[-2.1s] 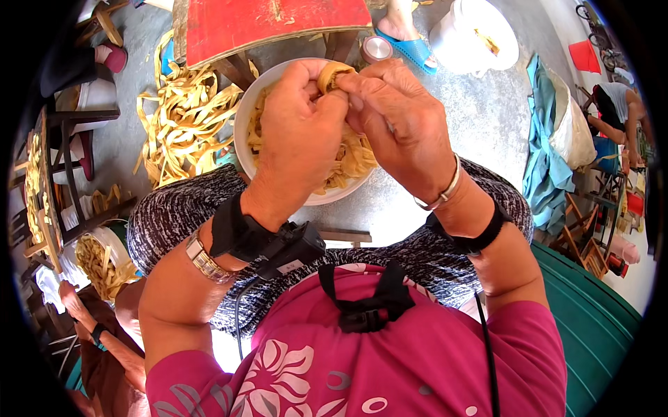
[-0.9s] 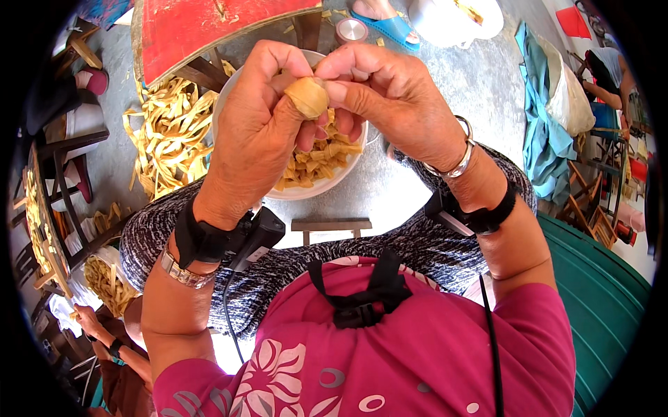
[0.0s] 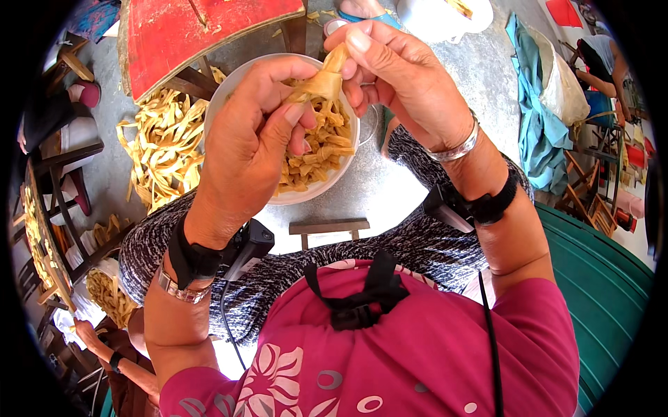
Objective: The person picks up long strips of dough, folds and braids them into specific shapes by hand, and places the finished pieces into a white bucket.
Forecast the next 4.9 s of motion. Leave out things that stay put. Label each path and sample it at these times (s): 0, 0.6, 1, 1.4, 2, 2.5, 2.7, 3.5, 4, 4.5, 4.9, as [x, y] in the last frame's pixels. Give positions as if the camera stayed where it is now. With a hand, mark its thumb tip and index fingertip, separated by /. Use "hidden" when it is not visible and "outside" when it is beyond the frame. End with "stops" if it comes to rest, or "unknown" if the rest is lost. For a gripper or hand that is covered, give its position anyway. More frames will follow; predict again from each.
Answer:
short yellow dough strip: [325, 82] [341, 71] [348, 57] [355, 54] [348, 65] [261, 19] outside hidden hidden hidden hidden
left hand: [302, 106]/[309, 72] [311, 105]/[323, 59] [303, 93]/[308, 54] [304, 99]/[309, 53] [303, 85]/[296, 33] [221, 34]/[216, 7] outside unknown
right hand: [350, 41]/[337, 55] [363, 29]/[350, 51] [311, 78]/[310, 93] [330, 74]/[324, 88] [371, 2]/[323, 58] outside/[290, 10] outside [262, 80]/[298, 54] [311, 144]/[317, 113] [307, 167]/[310, 139] [301, 168]/[304, 144]

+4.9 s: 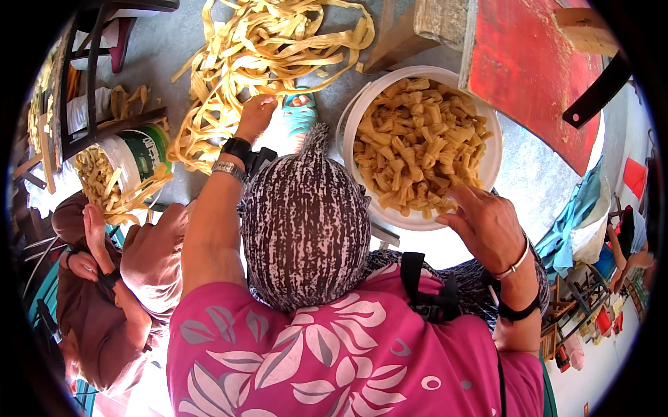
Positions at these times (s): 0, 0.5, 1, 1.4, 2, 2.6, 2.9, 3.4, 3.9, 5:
long yellow dough strip: [273, 92] [230, 92] [432, 303] [488, 234] [547, 246] [529, 272] [521, 280] [501, 275] [487, 269] [515, 249]
left hand: [275, 102]/[274, 102] [221, 104]/[218, 96] [347, 320]/[369, 319] [363, 245]/[380, 238] [464, 209]/[439, 220] [546, 250]/[505, 274] [520, 302]/[475, 314] [508, 263]/[530, 257] [534, 253]/[526, 244] [526, 265]/[551, 208]
right hand: [445, 219]/[459, 200] [426, 233]/[441, 212] [519, 232]/[422, 219] [569, 196]/[551, 191] [626, 263]/[616, 266] [573, 235]/[551, 229] [552, 255]/[522, 242] [535, 242]/[492, 232] [522, 266]/[499, 239] [542, 246]/[512, 229]

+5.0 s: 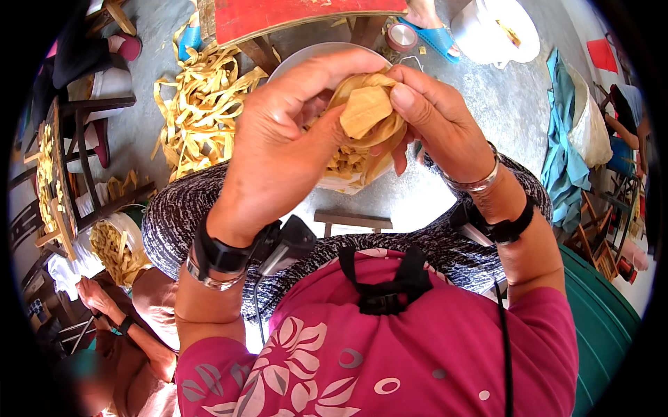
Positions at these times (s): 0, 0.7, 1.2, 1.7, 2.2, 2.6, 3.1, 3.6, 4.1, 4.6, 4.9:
long yellow dough strip: [367, 113] [359, 106] [355, 124] [352, 108] [360, 85] [345, 93] outside [374, 36] [386, 64] [360, 137] [323, 148]
left hand: [364, 109]/[370, 55] [328, 42]/[397, 69] [294, 36]/[383, 76] [255, 39]/[335, 47] [302, 48]/[321, 59] [328, 66]/[336, 69] outside outside [334, 62]/[316, 43] [350, 100]/[380, 130] [347, 80]/[355, 99]
right hand: [396, 90]/[373, 106] [399, 88]/[381, 76] [392, 130]/[406, 146] [401, 133]/[417, 151] [390, 129]/[396, 139] [360, 104]/[367, 138] [388, 11]/[403, 54] outside outside/[415, 23] [331, 255]/[345, 239] [345, 206]/[345, 194]

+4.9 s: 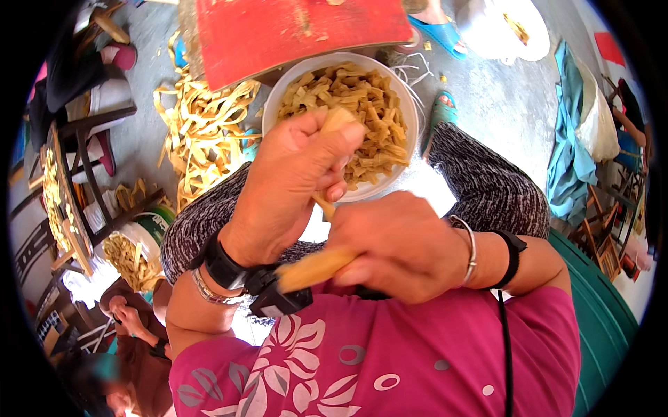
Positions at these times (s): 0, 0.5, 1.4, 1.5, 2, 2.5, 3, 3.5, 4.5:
long yellow dough strip: [326, 204] [393, 166] [381, 138] [383, 136] [377, 200] [328, 132] [330, 131] [296, 124] [375, 61]
left hand: [347, 123]/[356, 138] [344, 175]/[362, 143] [358, 172]/[387, 82] [387, 180]/[393, 78] [286, 86]/[394, 151] [151, 75]/[262, 53] [270, 69]/[297, 82] [326, 110]/[331, 100] outside
right hand: [346, 267]/[346, 252] [404, 94]/[366, 111] [430, 104]/[385, 98] [416, 104]/[371, 97] [436, 103]/[384, 90] [404, 140]/[418, 151] [359, 154]/[368, 150] [333, 154]/[334, 144] outside

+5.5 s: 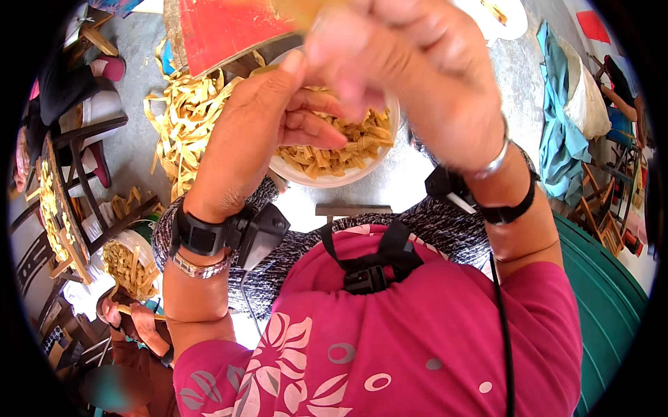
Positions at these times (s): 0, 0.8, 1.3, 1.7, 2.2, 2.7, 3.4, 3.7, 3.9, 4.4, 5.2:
long yellow dough strip: [297, 13] [291, 110] [287, 102] [254, 95] [280, 91] [287, 113] [305, 98] [297, 99] [308, 108] [305, 109] [297, 66]
left hand: [300, 72]/[327, 82] [235, 95]/[242, 73] [230, 76]/[230, 52] [206, 35]/[242, 9] [304, 77]/[296, 24] [212, 39]/[333, 53] [176, 39]/[253, 41] [144, 54]/[220, 41] [230, 45]/[275, 65] [291, 76]/[291, 78] [220, 41]/[233, 43]
right hand: [334, 28]/[321, 63] [285, 48]/[288, 85] [276, 89]/[268, 77] [274, 76]/[260, 82] [291, 94]/[283, 100] [335, 77]/[343, 86] [353, 90]/[372, 111] [359, 112]/[370, 124] [341, 122]/[355, 135] [316, 117]/[331, 136] [329, 78]/[358, 105]

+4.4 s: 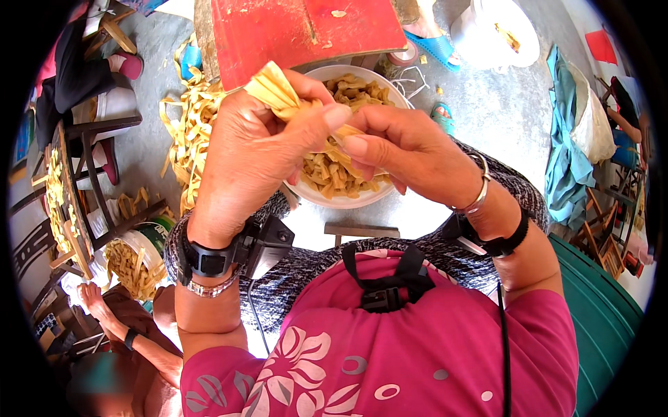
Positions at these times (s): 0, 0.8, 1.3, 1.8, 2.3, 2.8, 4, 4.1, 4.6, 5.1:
long yellow dough strip: [339, 136] [341, 96] outside [394, 66] [351, 98] [410, 179] [331, 159] [330, 158] [361, 140] [359, 139]
left hand: [331, 103]/[328, 103] [268, 60]/[279, 63] outside [344, 76]/[334, 67] [319, 98]/[356, 95] [342, 114]/[327, 198] [340, 141]/[339, 109] [334, 132]/[341, 97] [381, 148]/[361, 70] [326, 89]/[378, 108]
right hand: [350, 144]/[360, 162] [372, 111]/[391, 138] outside/[394, 9] outside/[415, 17] [414, 112]/[395, 139] [463, 72]/[430, 100] [358, 120]/[349, 136] [360, 116]/[351, 128] [379, 97]/[366, 123] [412, 87]/[361, 93]

